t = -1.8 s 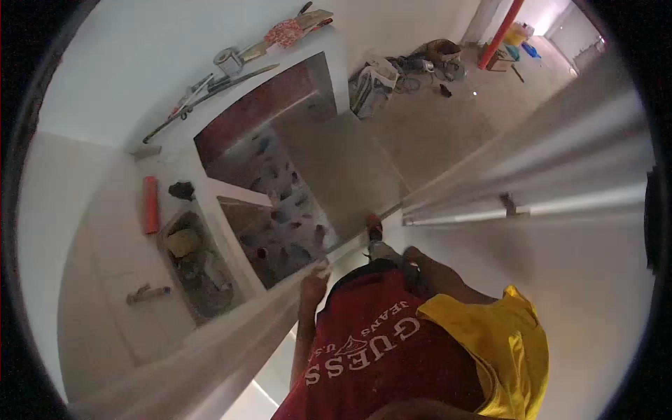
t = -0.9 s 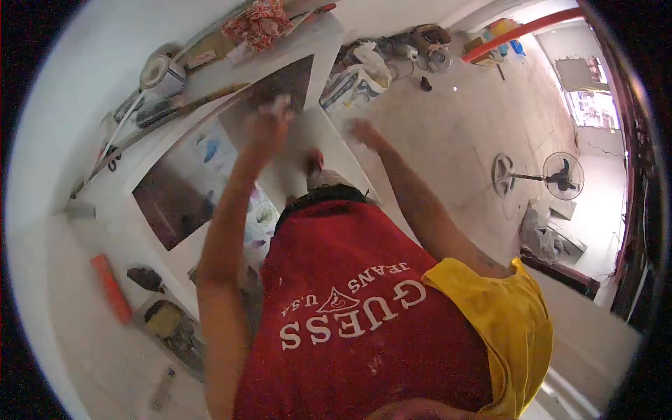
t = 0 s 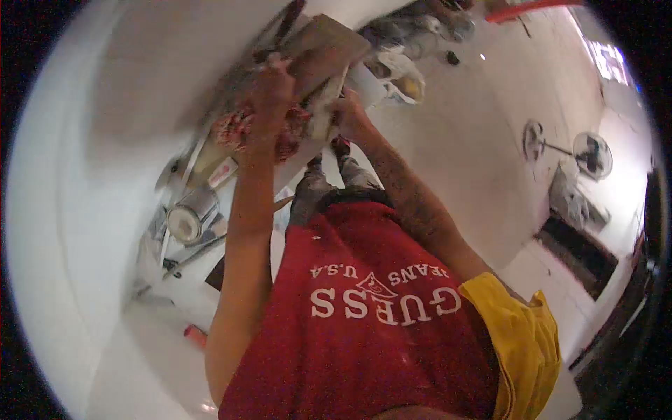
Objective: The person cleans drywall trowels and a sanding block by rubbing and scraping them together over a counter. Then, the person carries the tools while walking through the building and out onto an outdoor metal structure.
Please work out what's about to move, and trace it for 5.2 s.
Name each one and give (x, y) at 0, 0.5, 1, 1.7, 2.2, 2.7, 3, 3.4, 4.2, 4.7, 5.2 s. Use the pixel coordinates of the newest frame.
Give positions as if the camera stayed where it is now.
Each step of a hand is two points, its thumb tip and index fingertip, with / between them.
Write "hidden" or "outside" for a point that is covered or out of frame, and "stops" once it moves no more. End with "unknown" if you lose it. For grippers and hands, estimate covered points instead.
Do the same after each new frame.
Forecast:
wide drywall trowel with wooden grip: (326, 105) (425, 153) (464, 143) (517, 148) (539, 116) (447, 158) (453, 199) (402, 189) (432, 199) (419, 196) (421, 195)
red floral rag: (252, 128) (264, 121) (251, 114) (251, 114) (251, 114) (251, 114) (251, 114) (251, 114) (231, 108) (195, 69) (215, 107)
long plastering float with wooden handle: (320, 55) (309, 57) (291, 54) (291, 54) (291, 54) (291, 54) (291, 54) (291, 54) (291, 65) (246, 24) (281, 70)
left hand: (285, 67)/(283, 70) (284, 62)/(279, 52) (447, 150)/(452, 140) (511, 135)/(510, 135) (545, 121)/(540, 117) (445, 147)/(437, 149) (445, 183)/(439, 188) (397, 186)/(392, 188) (425, 191)/(426, 192) (415, 194)/(410, 196) (417, 195)/(414, 197)
right hand: (327, 105)/(326, 85) (432, 166)/(435, 152) (453, 178)/(470, 164) (524, 159)/(523, 156) (544, 128)/(542, 125) (515, 104)/(511, 96) (485, 99)/(478, 92) (353, 113)/(329, 115) (270, 102)/(241, 89) (218, 57)/(200, 52) (248, 105)/(231, 97)

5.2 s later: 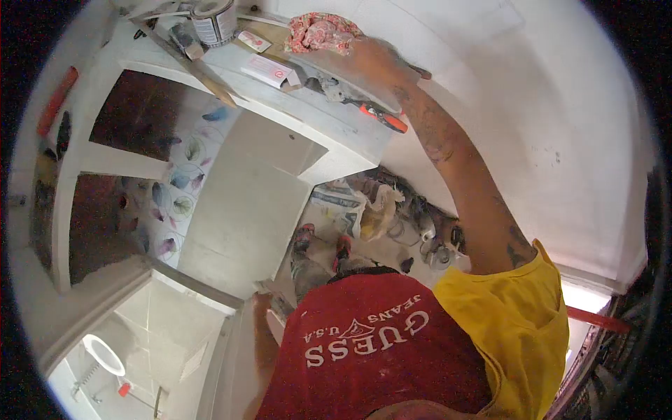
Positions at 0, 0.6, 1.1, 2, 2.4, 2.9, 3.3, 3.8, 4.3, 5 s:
wide drywall trowel with wooden grip: (275, 299) (274, 298) (263, 278) (368, 260) (266, 231) (135, 288) (135, 291) (131, 160) (143, 98) (127, 52)
small metal drywall scraper: (336, 88) (312, 89) (332, 91) (380, 217) (321, 194) hidden hidden hidden hidden hidden
dark sandpaper sheet: (268, 38) (268, 38) (268, 38) (268, 38) (268, 38) (268, 38) (268, 38) (247, 38) (251, 28) (257, 27)
small white and red packet: (253, 41) (253, 41) (253, 41) (253, 41) (253, 41) (243, 25) (280, 25) (273, 22) (273, 22) hidden
left hand: (273, 294)/(268, 293) (275, 292)/(270, 292) (265, 275)/(257, 272) (355, 238)/(343, 230) (259, 220)/(250, 210) (138, 287)/(136, 297) (137, 296)/(133, 299) (131, 178)/(122, 180) (139, 121)/(138, 116) (139, 62)/(139, 61)
right hand: (340, 48)/(343, 37) (326, 101)/(320, 94) (350, 95)/(347, 83) (377, 235)/(400, 207) (318, 202)/(328, 185) (247, 40)/(258, 34) (284, 25)/(292, 21) (237, 47)/(240, 31) (240, 29)/(242, 19) (284, 2)/outside

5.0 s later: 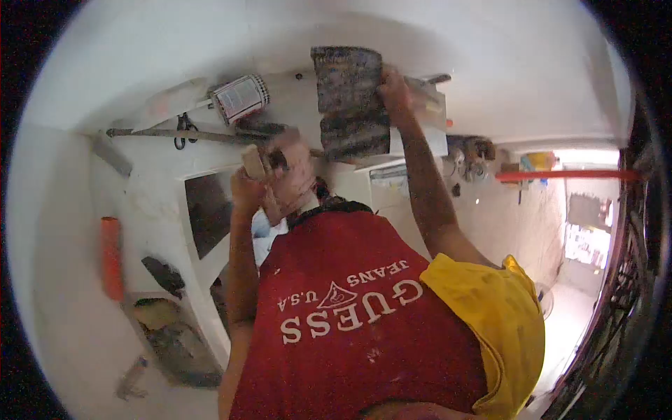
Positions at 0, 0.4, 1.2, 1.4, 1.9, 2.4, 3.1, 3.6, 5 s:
wide drywall trowel with wooden grip: (281, 173) (319, 174) (358, 185) (322, 190) (228, 191) (152, 233) stops
small metal drywall scraper: hidden hidden hidden hidden (300, 132) (165, 185) (150, 191) (147, 183) (126, 214)
dark sanding block: (257, 128) (257, 128) (257, 128) (257, 128) (257, 128) (257, 128) (245, 128) (260, 106) (153, 204)
dark sandpaper sheet: (351, 101) (357, 177) (434, 159) (408, 102) (395, 108) stops
left hand: (277, 173)/(262, 170) (338, 173)/(328, 172) (355, 186)/(356, 179) (315, 196)/(311, 191) (212, 206)/(201, 191) (137, 254)/(133, 251) (160, 258)/(150, 253) (156, 186)/(141, 183) (145, 233)/(140, 222)
right hand: (384, 84)/(381, 62) (388, 165)/(400, 148) (455, 157)/(461, 151) (429, 108)/(435, 99) (301, 145)/(306, 132) (175, 198)/(169, 193) (235, 145)/(234, 123) (254, 107)/(253, 107) (144, 203)/(154, 165)

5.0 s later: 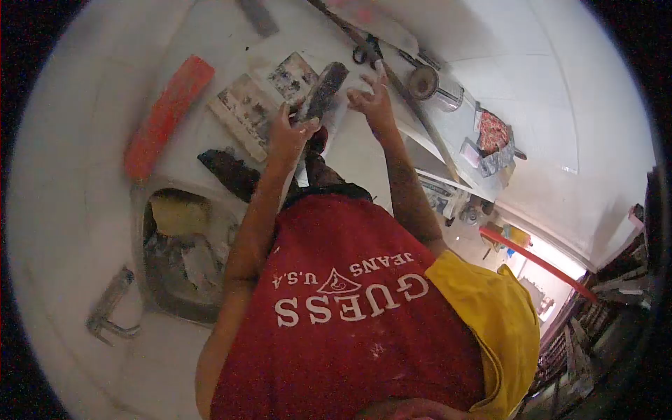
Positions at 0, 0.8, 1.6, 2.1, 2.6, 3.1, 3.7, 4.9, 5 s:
small metal drywall scraper: (293, 78) (294, 72) (300, 73) (287, 77) (296, 75) (299, 79) (312, 101) (307, 103) (311, 118)
dark sanding block: (322, 92) (312, 93) (311, 79) (294, 54) (313, 87) (325, 108) (317, 114) (324, 112) (296, 71)
left hand: (320, 120)/(298, 100) (296, 100)/(283, 74) (301, 106)/(286, 79) (298, 110)/(286, 79) (297, 102)/(284, 72) (294, 104)/(287, 78) (313, 134)/(301, 103) (310, 133)/(295, 102) (308, 132)/(293, 103)
right hand: (348, 91)/(376, 66) (305, 104)/(300, 77) (307, 96)/(305, 68) (295, 80)/(294, 49) (304, 107)/(304, 76) (317, 121)/(322, 95) (314, 128)/(309, 101) (318, 119)/(309, 94) (300, 90)/(293, 67)

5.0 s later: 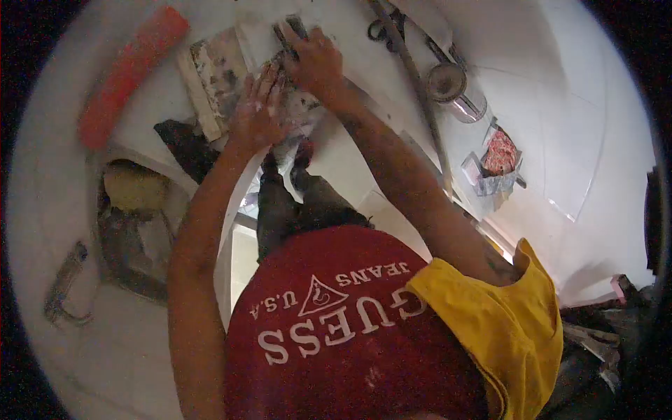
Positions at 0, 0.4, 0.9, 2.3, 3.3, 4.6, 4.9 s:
small metal drywall scraper: (294, 97) (290, 97) (283, 94) (287, 74) (294, 56) (282, 57) (291, 51)
dark sanding block: (292, 34) (285, 38) (278, 34) (313, 82) (333, 79) (299, 39) (321, 84)
left hand: (289, 111)/(278, 73) (290, 105)/(279, 74) (292, 115)/(278, 85) (290, 114)/(274, 81) (290, 79)/(264, 46) (298, 98)/(275, 53) (295, 88)/(273, 45)
right hand: (290, 58)/(287, 27) (290, 73)/(275, 45) (278, 62)/(267, 29) (306, 101)/(300, 70) (330, 106)/(342, 70) (297, 62)/(290, 36) (312, 91)/(310, 63)

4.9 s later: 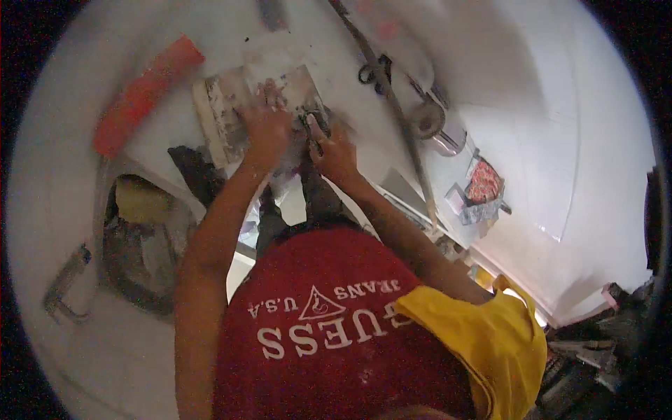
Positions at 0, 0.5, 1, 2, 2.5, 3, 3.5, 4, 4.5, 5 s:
small metal drywall scraper: (292, 94) (284, 98) (281, 101) (293, 93) (285, 96) (281, 98) (280, 94) (291, 94) (299, 103) (305, 118)
dark sanding block: (316, 126) (301, 84) (285, 57) (315, 119) (306, 89) (298, 58) (299, 75) (309, 122) (365, 126) (373, 257)
left hand: (294, 128)/(276, 88) (298, 139)/(287, 105) (296, 138)/(286, 102) (295, 129)/(282, 96) (294, 126)/(284, 94) (299, 128)/(288, 101) (295, 134)/(288, 99) (292, 125)/(279, 91) (305, 136)/(295, 101) (303, 125)/(299, 109)
right hand: (308, 132)/(307, 107) (298, 109)/(299, 76) (282, 86)/(282, 55) (306, 132)/(305, 99) (297, 110)/(299, 78) (294, 84)/(291, 59) (294, 99)/(293, 70) (299, 133)/(298, 105) (354, 139)/(373, 114) (367, 258)/(372, 250)

